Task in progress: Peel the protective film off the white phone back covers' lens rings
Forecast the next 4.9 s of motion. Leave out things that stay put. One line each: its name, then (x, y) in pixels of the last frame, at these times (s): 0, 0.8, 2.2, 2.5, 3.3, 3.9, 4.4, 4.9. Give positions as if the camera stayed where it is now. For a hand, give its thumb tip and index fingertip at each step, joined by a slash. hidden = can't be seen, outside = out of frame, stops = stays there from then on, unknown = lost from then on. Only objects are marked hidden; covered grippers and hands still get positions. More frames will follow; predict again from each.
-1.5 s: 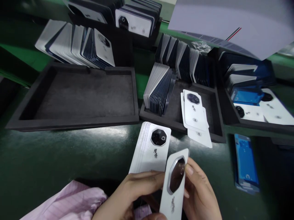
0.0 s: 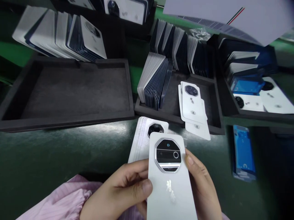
white phone back cover: (170, 186) (169, 191) (173, 193) (173, 193) (172, 193) (172, 191) (166, 180) (163, 179)
clear protective film: hidden hidden hidden hidden hidden (206, 156) (186, 168) (178, 159)
left hand: (158, 181)/(174, 172) (159, 173)/(172, 170) (166, 185)/(181, 171) (164, 185)/(180, 173) (160, 179)/(176, 185) (162, 177)/(174, 166) (161, 169)/(173, 162) (160, 166)/(171, 158)
right hand: (182, 152)/(173, 159) (193, 164)/(179, 155) (194, 162)/(180, 168) (194, 163)/(179, 168) (196, 167)/(181, 166) (205, 157)/(201, 157) (195, 164)/(192, 160) (184, 160)/(182, 153)

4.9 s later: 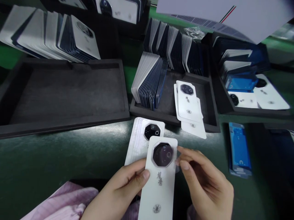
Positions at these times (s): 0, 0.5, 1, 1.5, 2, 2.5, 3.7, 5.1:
white phone back cover: (159, 180) (158, 180) (161, 185) (161, 188) (161, 188) (160, 184) (185, 95) (185, 95)
white phone back cover: (147, 141) (147, 141) (147, 141) (147, 141) (147, 141) (147, 141) (149, 154) (144, 189)
clear protective film: (174, 159) (174, 137) (174, 174) (166, 161) (166, 161) (166, 159) hidden hidden
left hand: (156, 167)/(167, 159) (154, 166)/(164, 166) (159, 168)/(168, 164) (157, 174)/(167, 167) (157, 172)/(169, 164) (159, 174)/(171, 169) (138, 156)/(144, 142) (147, 170)/(155, 171)
right hand: (180, 160)/(178, 153) (188, 156)/(190, 162) (187, 164)/(191, 172) (178, 159)/(180, 166) (178, 159)/(180, 164) (174, 155)/(179, 154) (154, 147)/(165, 155) (159, 173)/(171, 196)

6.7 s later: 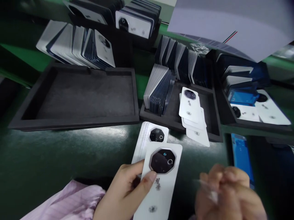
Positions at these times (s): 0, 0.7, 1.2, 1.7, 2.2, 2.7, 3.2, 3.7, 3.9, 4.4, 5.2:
white phone back cover: (158, 184) (161, 193) (161, 191) (167, 190) (167, 192) (168, 188) (168, 188) (170, 191) (171, 193) stops
left hand: (158, 168)/(155, 189) (161, 175)/(171, 181) (161, 172)/(170, 173) (160, 177)/(162, 168) (159, 179)/(166, 170) (159, 179)/(159, 206) (162, 177)/(161, 202) (168, 179)/(172, 207) (167, 181)/(175, 199) (166, 184)/(171, 197) (161, 179)/(171, 183)
right hand: (223, 178)/(218, 187) (183, 161)/(182, 163) (184, 180)/(170, 173) (183, 171)/(170, 173) (186, 175)/(174, 181) (173, 174)/(173, 171) (172, 174)/(171, 173) (175, 179)/(173, 177) (176, 181)/(173, 175) (174, 182)/(169, 172) (176, 186)/(170, 173)

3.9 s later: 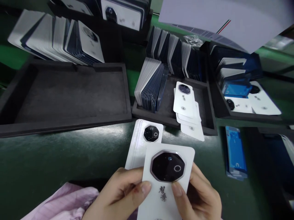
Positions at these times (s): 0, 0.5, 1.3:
left hand: (158, 181)/(168, 198) (157, 185)/(164, 197) (153, 180)/(164, 182)

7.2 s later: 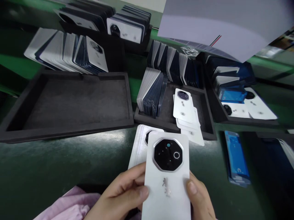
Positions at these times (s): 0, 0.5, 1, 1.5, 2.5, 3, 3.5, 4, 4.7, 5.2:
white phone back cover: (167, 186) (156, 169) (161, 179) (165, 189) (166, 184) (165, 184) (165, 184) (193, 138) (196, 108) (196, 108)
white phone back cover: (146, 144) (146, 144) (146, 144) (146, 144) (146, 144) (146, 144) (146, 144) (146, 144) (151, 163) (150, 191)
clear protective film: hidden (189, 159) (193, 166) (209, 178) (169, 161) (169, 160) (168, 159) hidden hidden hidden
clear protective film: hidden hidden hidden hidden hidden hidden hidden (157, 140) (154, 139) (154, 158)
left hand: (155, 182)/(160, 161) (149, 160)/(153, 151) (157, 171)/(163, 163) (158, 178)/(163, 172) (161, 177)/(166, 169) (162, 178)/(167, 170) (161, 178)/(166, 165) (153, 168)/(158, 163) (140, 158)/(141, 144) (152, 169)/(156, 167)
right hand: (184, 175)/(164, 176) (201, 158)/(209, 144) (207, 163)/(209, 168) (215, 167)/(218, 169) (179, 162)/(181, 162) (179, 162)/(181, 162) (178, 158)/(185, 151) (201, 122)/(199, 121) (156, 154)/(167, 163) (159, 174)/(165, 188)

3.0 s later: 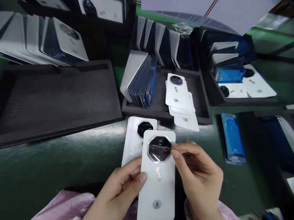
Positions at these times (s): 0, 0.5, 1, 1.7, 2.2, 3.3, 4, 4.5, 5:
white phone back cover: (158, 175) (157, 174) (187, 124) (189, 92) stops
white phone back cover: (140, 141) (140, 141) (140, 141) (143, 152) (139, 179) (139, 178) (138, 177) (139, 178) (138, 172)
clear protective film: hidden hidden (145, 131) (145, 131) (142, 151) (139, 153) (138, 152) (141, 156) (126, 208)
left hand: (152, 170)/(159, 161) (151, 170)/(158, 155) (140, 161)/(148, 154) (129, 151)/(131, 136) (139, 162)/(147, 159) (141, 161)/(148, 172) (139, 160)/(144, 172) (142, 162)/(150, 169) (141, 158)/(144, 167)
right hand: (171, 151)/(173, 151) (171, 147)/(177, 139) (194, 106)/(192, 105) (150, 144)/(161, 152) (150, 166)/(158, 178) (148, 162)/(138, 164) (163, 153)/(151, 164) (152, 164)/(151, 159) (136, 206)/(126, 193)

